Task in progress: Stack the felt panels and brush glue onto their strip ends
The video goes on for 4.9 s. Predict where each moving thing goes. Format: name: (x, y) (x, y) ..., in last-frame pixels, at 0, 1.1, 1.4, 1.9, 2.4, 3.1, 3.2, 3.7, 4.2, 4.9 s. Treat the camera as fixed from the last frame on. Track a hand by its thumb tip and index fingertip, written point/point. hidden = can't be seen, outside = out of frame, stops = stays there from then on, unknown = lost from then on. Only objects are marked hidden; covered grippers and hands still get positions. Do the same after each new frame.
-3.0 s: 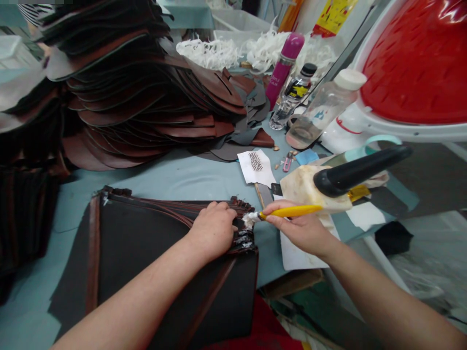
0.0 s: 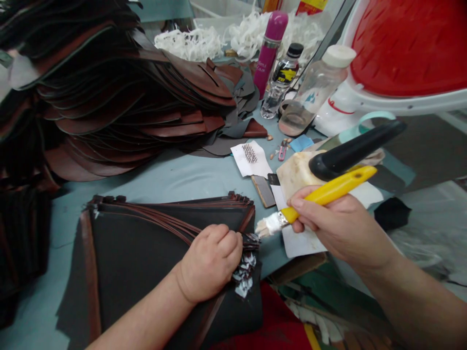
yellow-handled glue brush: (315, 199) (285, 198) (302, 185) (286, 190) (274, 189) (291, 181) (281, 184) (282, 192) (276, 183) (280, 180)
stack of black felt panels with brown strips: (157, 269) (158, 258) (159, 257) (159, 262) (158, 260) (159, 258) (159, 258) (160, 260) (157, 258) (159, 261)
left hand: (238, 251)/(243, 241) (236, 216)/(233, 207) (238, 217)/(238, 219) (238, 222)/(241, 227) (236, 214)/(237, 205) (236, 214)/(234, 216) (237, 215)/(235, 219) (237, 220)/(238, 226) (231, 211)/(231, 206) (230, 213)/(230, 215)
right hand: (286, 202)/(289, 211) (272, 197)/(269, 198) (286, 181)/(284, 186) (274, 191)/(273, 194) (263, 188)/(262, 191) (277, 179)/(274, 183) (271, 182)/(270, 186) (273, 194)/(269, 193) (262, 187)/(259, 187) (267, 183)/(264, 183)

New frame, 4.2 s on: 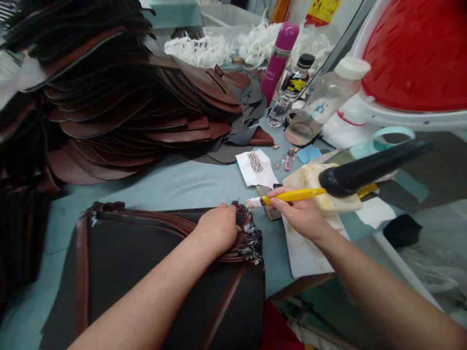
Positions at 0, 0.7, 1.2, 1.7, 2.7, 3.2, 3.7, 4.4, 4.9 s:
yellow-handled glue brush: (285, 197) (290, 194) (287, 214) (270, 195) (277, 196) (277, 200) (269, 199) (271, 196) (283, 200)
left hand: (236, 224)/(235, 217) (235, 226)/(235, 228) (236, 230)/(235, 236) (234, 224)/(233, 218) (232, 227)/(232, 232) (231, 225)/(232, 225) (232, 222)/(234, 216) (232, 221)/(235, 224) (232, 215)/(231, 224)
right hand: (270, 200)/(267, 200) (276, 196)/(273, 196) (278, 219)/(273, 219) (263, 198)/(259, 198) (270, 205)/(266, 202) (265, 200)/(262, 202) (262, 199)/(259, 200) (264, 198)/(261, 198) (272, 205)/(268, 202)

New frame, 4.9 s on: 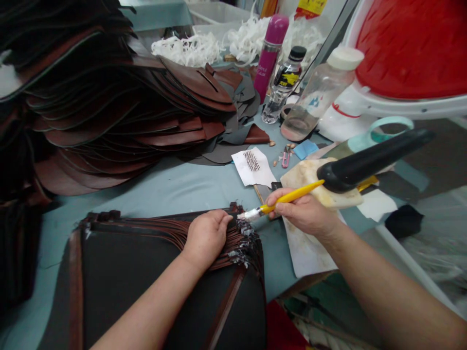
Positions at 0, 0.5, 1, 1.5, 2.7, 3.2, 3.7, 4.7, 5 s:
yellow-handled glue brush: (282, 200) (269, 194) (276, 191) (269, 198) (254, 189) (233, 232) (203, 294) (214, 298) (161, 346)
stack of black felt panels with brown strips: (153, 279) (153, 277) (155, 277) (154, 278) (153, 282) (193, 291) (165, 322) outside outside
left hand: (231, 218)/(230, 227) (233, 222)/(233, 216) (231, 222)/(233, 222) (229, 222)/(231, 229) (225, 217)/(225, 220) (225, 217)/(227, 219) (71, 267)/(80, 252) (75, 332)/(69, 329) outside/(54, 333)
right hand: (271, 205)/(266, 203) (259, 196)/(257, 196) (264, 192)/(260, 192) (264, 203)/(260, 201) (248, 195)/(247, 194) unknown

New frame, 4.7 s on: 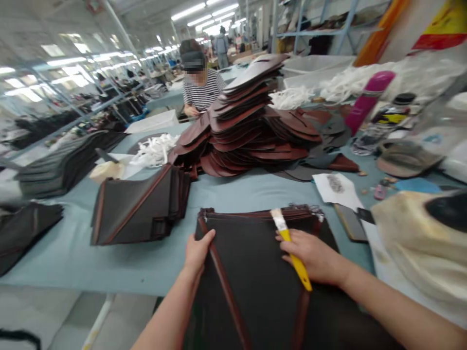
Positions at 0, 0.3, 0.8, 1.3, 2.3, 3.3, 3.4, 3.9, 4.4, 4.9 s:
yellow-handled glue brush: (291, 250) (269, 240) (206, 204) (210, 189) (205, 202) (205, 189) (205, 186) (204, 198) (205, 191) (203, 193)
stack of black felt panels with brown strips: (270, 287) (247, 286) (241, 261) (233, 252) (222, 249) (221, 244) (216, 243) (214, 246) (213, 247) (220, 246)
left hand: (213, 230)/(204, 232) (203, 231)/(196, 232) (200, 231)/(196, 229) (195, 231)/(198, 227) (196, 236)/(200, 230) (195, 234)/(196, 227) (192, 232)/(191, 223) (195, 235)/(200, 229) (195, 236)/(200, 230) (196, 237)/(200, 225)
right hand: (285, 257)/(283, 257) (261, 245)/(256, 234) (195, 204)/(202, 206) (199, 191)/(204, 193) (197, 209)/(199, 210) (196, 192)/(201, 194) (197, 188)/(201, 188) (195, 205)/(205, 210) (198, 199)/(204, 202) (195, 198)/(200, 198)

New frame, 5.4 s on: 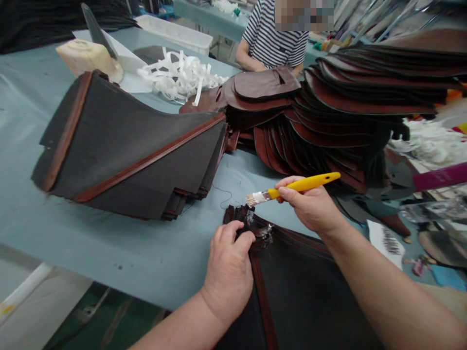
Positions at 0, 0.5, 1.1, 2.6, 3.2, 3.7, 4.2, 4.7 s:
yellow-handled glue brush: (293, 189) (309, 211) (320, 208) (330, 209) (273, 194) (281, 188) (327, 217) (331, 194)
stack of black felt panels with brown strips: (310, 301) (314, 303) (315, 303) (310, 295) (304, 291) (304, 292) (309, 295) (309, 295)
left hand: (239, 244)/(254, 237) (241, 247)/(255, 243) (249, 258)/(264, 254) (239, 256)/(257, 240) (243, 250)/(252, 236) (244, 249)/(252, 234) (237, 256)/(256, 233) (237, 259)/(259, 240)
right hand: (278, 188)/(278, 189) (306, 223)/(301, 223) (312, 224)/(306, 222) (318, 220)/(309, 220) (267, 196)/(267, 194) (270, 191)/(270, 189) (314, 228)/(308, 230) (320, 202)/(313, 197)

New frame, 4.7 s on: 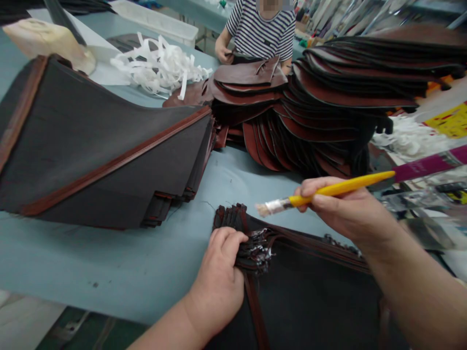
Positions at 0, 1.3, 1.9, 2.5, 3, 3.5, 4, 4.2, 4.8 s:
yellow-handled glue brush: (325, 193) (286, 200) (309, 195) (262, 195) (269, 187) (289, 198) (286, 188) (258, 193) (267, 186)
stack of black felt panels with brown strips: (305, 301) (306, 292) (305, 294) (300, 291) (300, 290) (302, 290) (300, 287) stops
left hand: (228, 266)/(250, 244) (238, 260)/(248, 243) (238, 257)/(253, 235) (236, 261)/(247, 231) (235, 261)/(248, 232) (236, 263)/(253, 235) (235, 261)/(238, 222) (235, 260)/(243, 230) (238, 261)/(240, 229)
right hand: (313, 201)/(306, 196) (283, 205)/(278, 202) (306, 199)/(299, 197) (258, 198)/(256, 196) (263, 188)/(262, 186) (294, 198)/(286, 197) (287, 190)/(282, 189) (254, 193)/(253, 192) (260, 187)/(259, 185)

